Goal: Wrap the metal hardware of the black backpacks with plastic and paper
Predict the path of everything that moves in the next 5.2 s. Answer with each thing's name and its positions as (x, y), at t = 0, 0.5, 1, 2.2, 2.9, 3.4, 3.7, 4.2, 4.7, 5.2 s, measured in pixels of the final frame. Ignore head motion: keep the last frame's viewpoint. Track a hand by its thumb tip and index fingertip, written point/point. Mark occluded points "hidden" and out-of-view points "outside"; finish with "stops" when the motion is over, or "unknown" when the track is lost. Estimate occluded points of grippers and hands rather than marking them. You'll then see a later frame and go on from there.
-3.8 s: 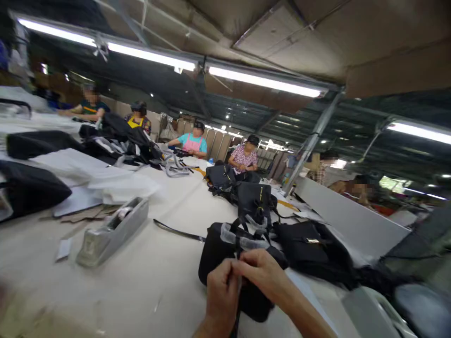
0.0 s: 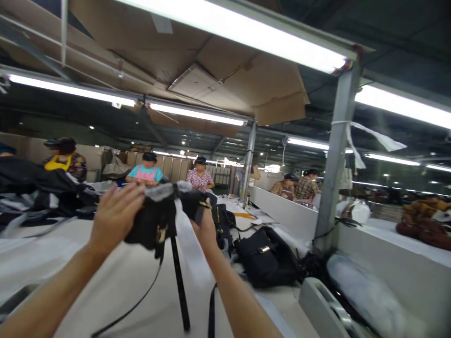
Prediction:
black backpack: (145, 230) (134, 206) stops
black backpack with gold buckle: (266, 256) (264, 255) (262, 236) (191, 322) (189, 332) (183, 329) (186, 330) stops

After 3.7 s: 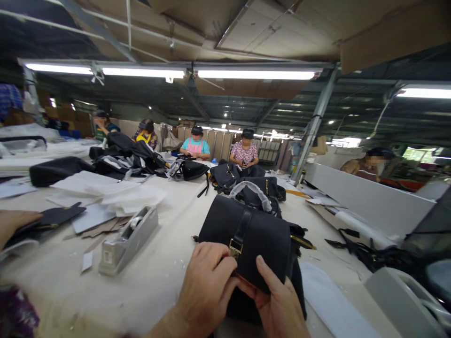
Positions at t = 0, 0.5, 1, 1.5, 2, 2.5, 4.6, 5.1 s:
black backpack with gold buckle: (250, 255) (253, 256) (250, 255) (251, 256) (253, 258) (255, 256) (252, 263) (240, 257)
left hand: (235, 270)/(235, 275) (234, 268)/(239, 280) (228, 265)/(229, 271) (232, 268)/(236, 279) (185, 236)/(192, 236) (218, 286)/(234, 263) (215, 276)/(204, 298) (292, 277)/(305, 270)
right hand: (255, 255)/(251, 245) (257, 256)/(251, 246) (255, 253)/(250, 245) (257, 256)/(252, 247) (258, 253)/(256, 246) (284, 228)/(266, 224) unknown

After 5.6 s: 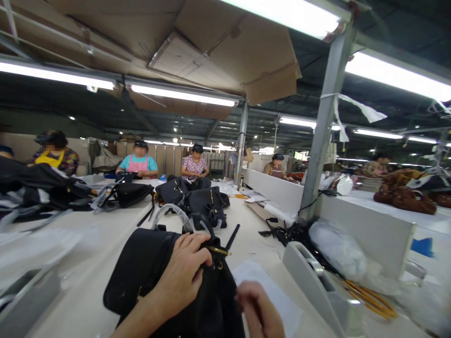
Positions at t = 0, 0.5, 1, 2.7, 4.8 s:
black backpack with gold buckle: (169, 280) (178, 283) (177, 283) (149, 290) (184, 231)
left hand: (193, 271)/(210, 269) (222, 262)/(234, 256) (229, 265)/(235, 275) (220, 262)/(233, 259) (175, 226)/(179, 206)

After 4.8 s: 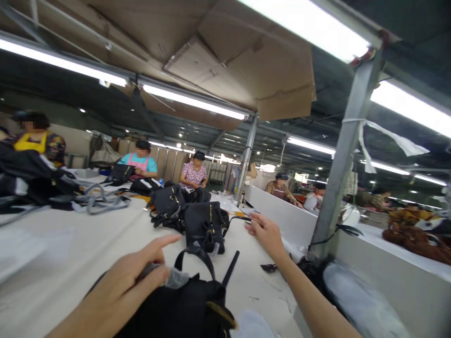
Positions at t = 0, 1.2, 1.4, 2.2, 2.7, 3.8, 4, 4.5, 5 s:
black backpack with gold buckle: (176, 305) outside outside outside outside stops
black strap tag with gold emblem: hidden (168, 259) (212, 230) (147, 262) outside outside outside outside outside
left hand: (163, 265)/(173, 231) (151, 306)/(174, 305) (145, 317)/(178, 293) (150, 265)/(146, 270) outside/(145, 334) outside outside outside outside
right hand: (252, 220)/(247, 215) (151, 283)/(156, 251) (193, 259)/(195, 240) (119, 324)/(142, 297) outside outside/(128, 323) outside/(132, 319) outside outside

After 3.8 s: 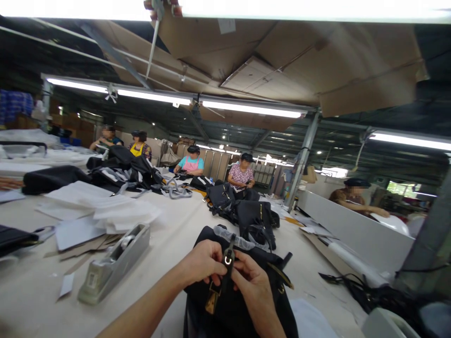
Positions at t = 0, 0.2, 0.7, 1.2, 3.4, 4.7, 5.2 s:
black strap tag with gold emblem: (228, 260) (229, 259) (230, 261) (231, 265) (227, 242) hidden hidden
left hand: (224, 272)/(222, 266) (223, 274)/(223, 266) (225, 268)/(222, 269) (227, 280)/(221, 267) (235, 244)/(231, 249) unknown
right hand: (226, 264)/(226, 252) (227, 266)/(229, 251) (231, 274)/(227, 263) (228, 277)/(230, 281) outside outside outside

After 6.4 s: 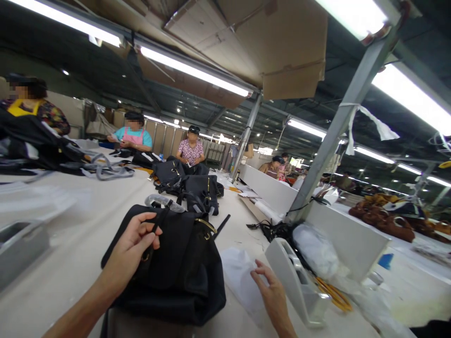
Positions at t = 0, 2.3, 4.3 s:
black strap tag with gold emblem: (149, 246) (142, 280) (151, 277)
white wrapping paper sheet: (242, 274) (146, 274) (162, 270)
left hand: (156, 231)/(155, 217) (149, 259)/(144, 244) (170, 236)/(170, 237)
right hand: (254, 273)/(254, 276) (144, 253)/(140, 251) (180, 274)/(178, 271)

